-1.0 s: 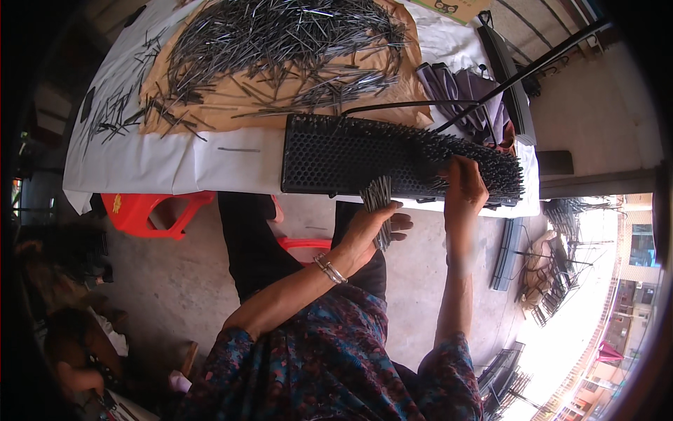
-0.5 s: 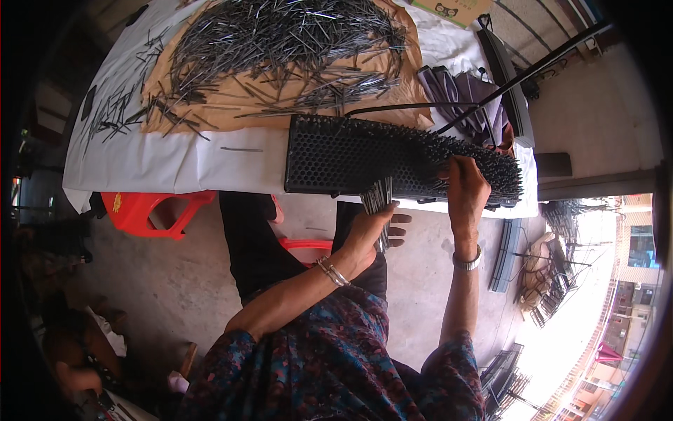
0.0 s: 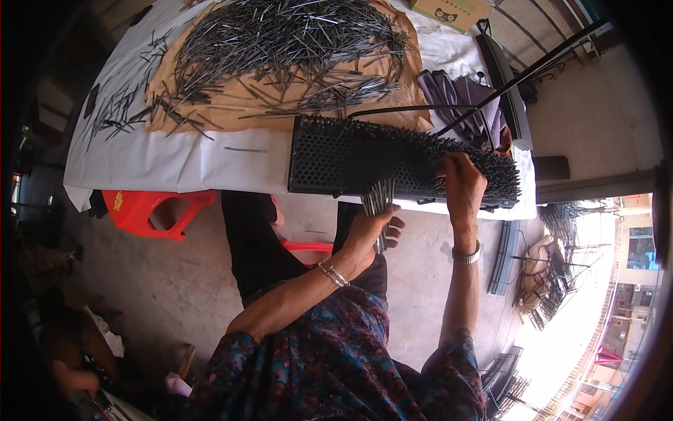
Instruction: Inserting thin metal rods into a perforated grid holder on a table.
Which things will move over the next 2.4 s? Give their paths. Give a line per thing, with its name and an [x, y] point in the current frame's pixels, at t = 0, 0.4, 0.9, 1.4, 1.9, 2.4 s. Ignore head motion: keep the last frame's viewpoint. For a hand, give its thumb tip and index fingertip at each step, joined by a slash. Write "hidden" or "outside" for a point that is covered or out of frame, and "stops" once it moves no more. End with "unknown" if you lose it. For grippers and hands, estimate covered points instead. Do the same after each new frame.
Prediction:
right hand: [448, 159]/[446, 154] [437, 159]/[437, 158] [436, 167]/[439, 157] [411, 193]/[409, 195] stops

